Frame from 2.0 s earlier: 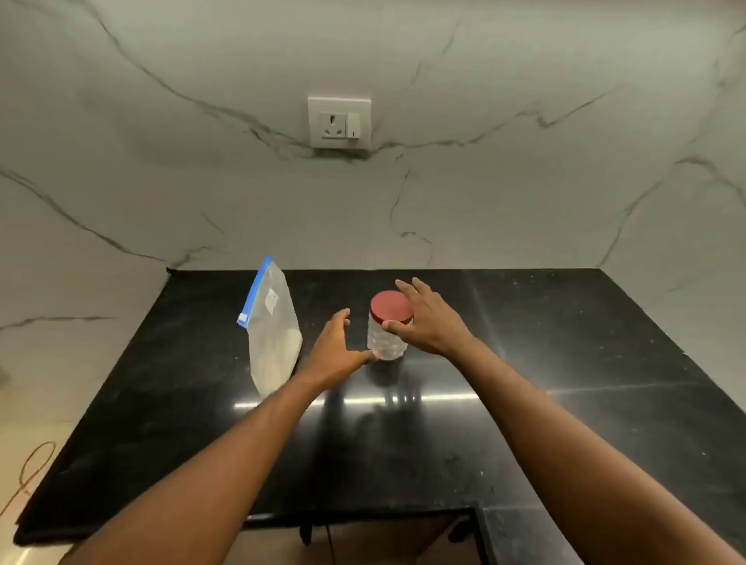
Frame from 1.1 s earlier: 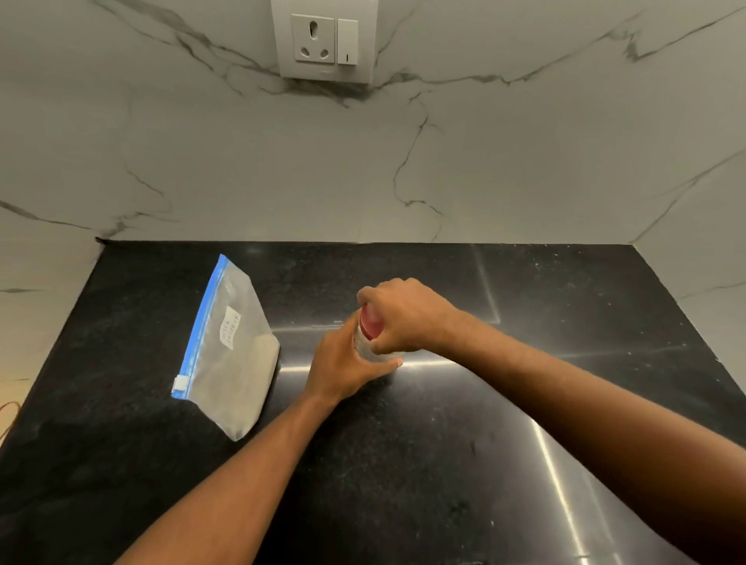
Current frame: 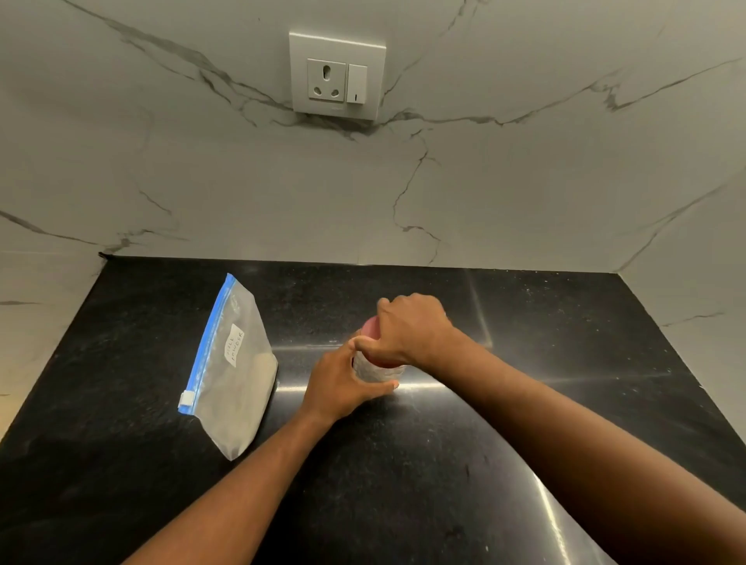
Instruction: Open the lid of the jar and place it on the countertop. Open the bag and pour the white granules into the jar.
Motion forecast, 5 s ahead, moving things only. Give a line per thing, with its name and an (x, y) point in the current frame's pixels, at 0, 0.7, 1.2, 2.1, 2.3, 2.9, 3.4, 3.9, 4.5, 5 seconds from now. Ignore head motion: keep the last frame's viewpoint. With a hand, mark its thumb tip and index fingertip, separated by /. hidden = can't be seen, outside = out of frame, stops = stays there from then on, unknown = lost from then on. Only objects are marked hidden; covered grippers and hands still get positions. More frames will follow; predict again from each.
red jar lid: (371, 328) (426, 315) (436, 386) stops
clear zip bag with blue seal: (232, 367) (232, 367) (232, 367) (232, 367) (238, 388) (242, 382) (239, 377) (246, 384) (246, 388) (241, 373)
left hand: (400, 382)/(376, 347) (401, 386)/(379, 331) (398, 396)/(361, 330) (182, 440)/(159, 421) (183, 424)/(172, 400) (166, 428)/(167, 420) (167, 427)/(168, 421) (218, 338)/(227, 345) (222, 352)/(230, 349) (159, 317)/(178, 313)
right hand: (350, 337)/(392, 316) (410, 346)/(417, 293) (414, 409)/(437, 406) (198, 385)/(152, 366) (186, 392)/(165, 384) (218, 344)/(200, 335) (259, 282)/(245, 266) (226, 328)/(220, 333) (241, 335)/(225, 344) (259, 339)/(258, 351)

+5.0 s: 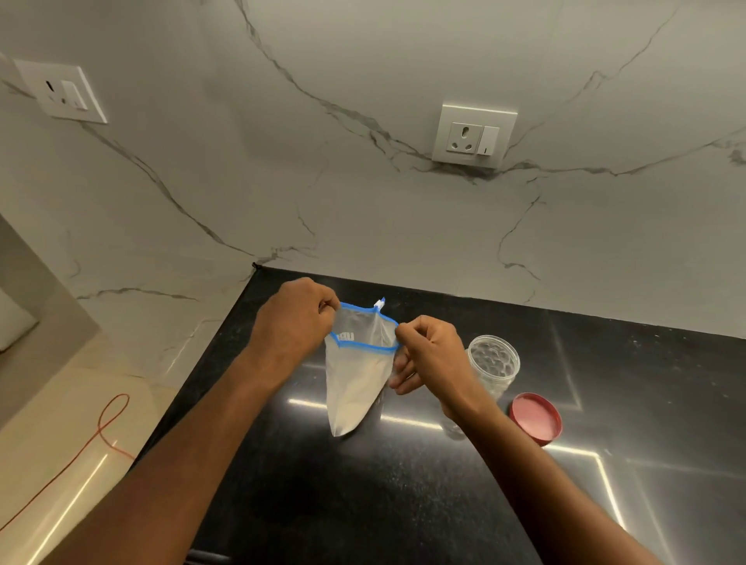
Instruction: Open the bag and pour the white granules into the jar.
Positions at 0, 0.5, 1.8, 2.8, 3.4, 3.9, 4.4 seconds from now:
clear zip bag with blue seal: (358, 368) (354, 386) (601, 316) (580, 334) (565, 327) stops
left hand: (325, 301)/(335, 302) (398, 312)/(380, 324) (629, 253)/(628, 268) (531, 307)/(533, 305) (512, 302)/(514, 301) (503, 307)/(507, 306) (568, 306)/(536, 246)
right hand: (398, 329)/(394, 339) (381, 344)/(374, 350) (731, 344)/(714, 346) (703, 315)/(711, 297) (692, 292)/(707, 277) (665, 288)/(683, 253) (650, 298)/(667, 276)

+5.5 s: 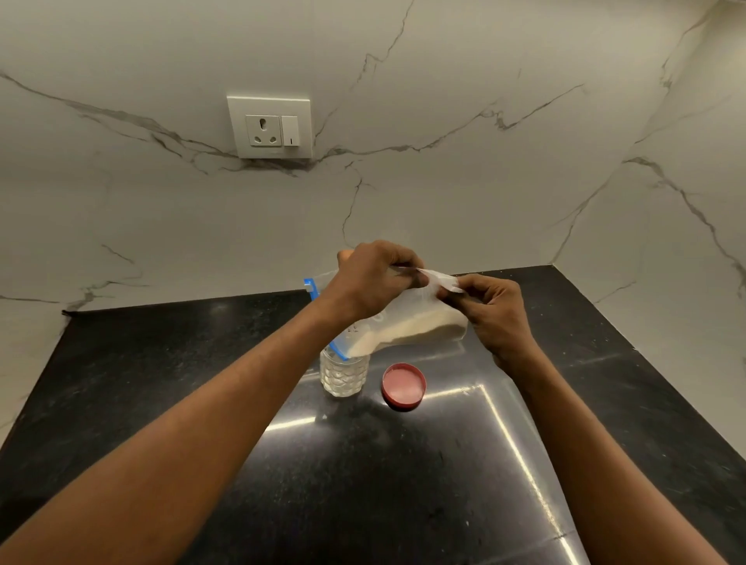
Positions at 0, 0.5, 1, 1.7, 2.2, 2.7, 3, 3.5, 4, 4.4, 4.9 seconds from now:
clear zip bag with blue seal: (394, 315) (386, 305) (382, 300) stops
left hand: (424, 274)/(422, 270) (327, 324)/(323, 316) (324, 318)/(326, 310) (326, 315)/(328, 306) (325, 317)/(326, 306) stops
right hand: (443, 292)/(440, 288) (442, 279)/(433, 276) (445, 275)/(436, 265) (446, 272)/(437, 265) (443, 274)/(437, 262) (437, 271)/(428, 263) (438, 274)/(428, 268) (441, 274)/(431, 269) (440, 271)/(432, 266) (436, 267)/(428, 259) (440, 266)/(433, 257)

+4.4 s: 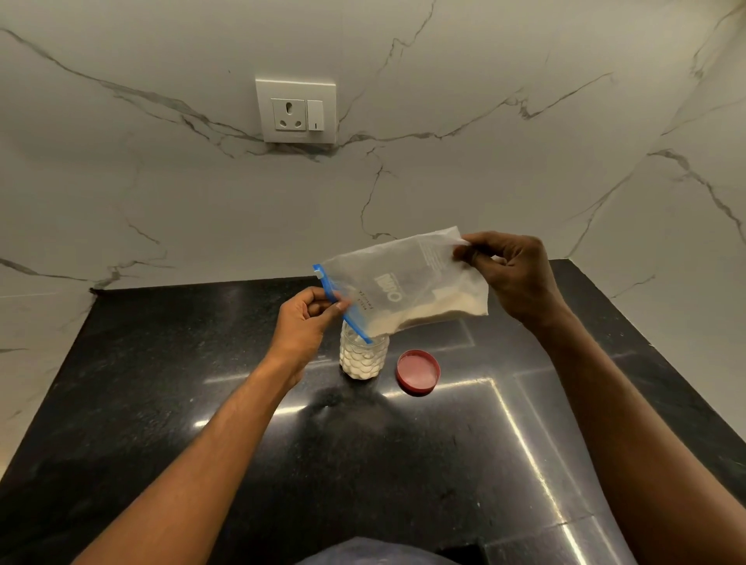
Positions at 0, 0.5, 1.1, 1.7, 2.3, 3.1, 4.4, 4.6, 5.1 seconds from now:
clear zip bag with blue seal: (402, 283) (404, 282) (405, 282) (400, 279) (397, 278) (394, 288) (383, 273) (383, 279) (380, 279)
right hand: (458, 252)/(451, 243) (462, 251)/(456, 242) (461, 254)/(457, 241) (455, 246)/(451, 234) (448, 240)/(446, 227) (434, 262)/(433, 245) (434, 261)/(430, 267) (424, 272)/(433, 270) (427, 270)/(424, 268)

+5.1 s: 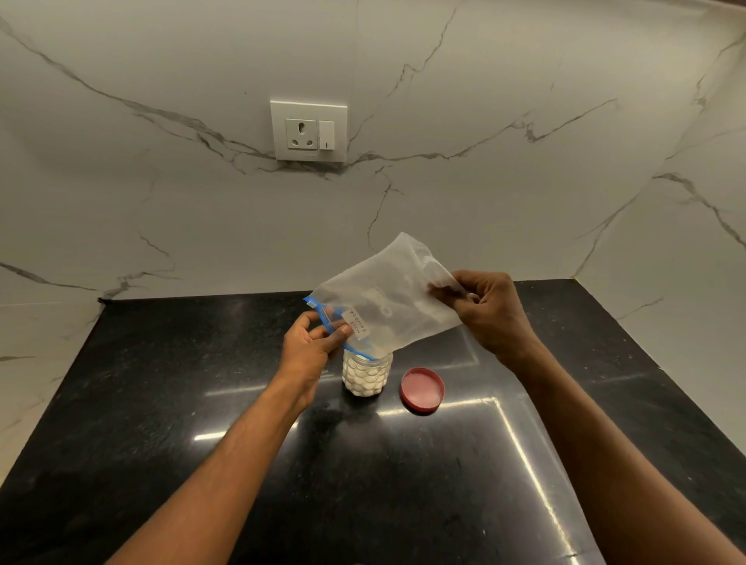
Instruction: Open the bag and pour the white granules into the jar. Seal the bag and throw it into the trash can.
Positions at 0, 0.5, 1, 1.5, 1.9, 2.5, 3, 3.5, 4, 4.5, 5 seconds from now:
clear zip bag with blue seal: (386, 296) (385, 293) (387, 298) (383, 300) (387, 300) (392, 305) (405, 299) (397, 298) (407, 298) (426, 299) (384, 336)
left hand: (346, 329)/(337, 314) (344, 329)/(335, 316) (345, 331)/(334, 317) (348, 332)/(335, 312) (350, 331)/(337, 313) (358, 329)/(345, 304) (356, 328)/(344, 307) (355, 327)/(345, 310) (353, 324)/(344, 306) (351, 303)/(350, 297) (321, 304)/(329, 296)
right hand: (434, 288)/(431, 286) (448, 302)/(449, 296) (427, 320)/(441, 270) (425, 301)/(429, 293) (430, 293)/(438, 295) (432, 279)/(435, 281) (449, 271)/(451, 267) (452, 275)/(453, 267) (459, 262)/(462, 257) (484, 310)/(481, 309) (462, 331)/(478, 307)

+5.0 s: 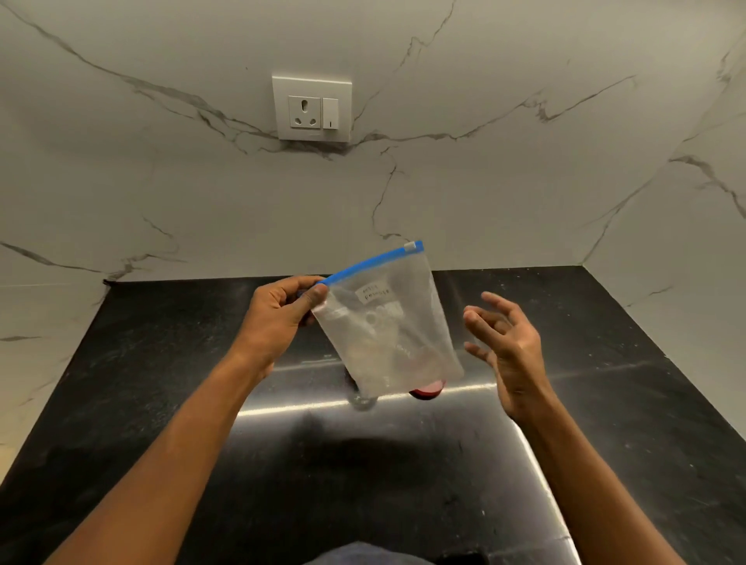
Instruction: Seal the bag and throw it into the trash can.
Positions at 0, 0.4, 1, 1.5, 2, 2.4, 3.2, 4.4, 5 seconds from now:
clear zip bag with blue seal: (387, 320) (396, 374) (405, 376) (418, 360) (403, 353) (381, 356) (385, 331) (366, 346) (354, 347)
left hand: (324, 287)/(332, 280) (343, 299)/(354, 301) (408, 307)/(415, 307) (362, 315)/(368, 319) (372, 320)/(380, 320) (360, 330)/(364, 308) (358, 330)/(358, 314) (363, 334)/(382, 329) (332, 334)/(350, 325)
right hand: (466, 316)/(483, 292) (441, 282)/(433, 277) (422, 296)/(413, 308) (460, 269)/(448, 282) (465, 266)/(448, 281) (407, 357)/(406, 330) (433, 350)/(412, 345) (366, 368)/(376, 318) (372, 386)/(372, 328)

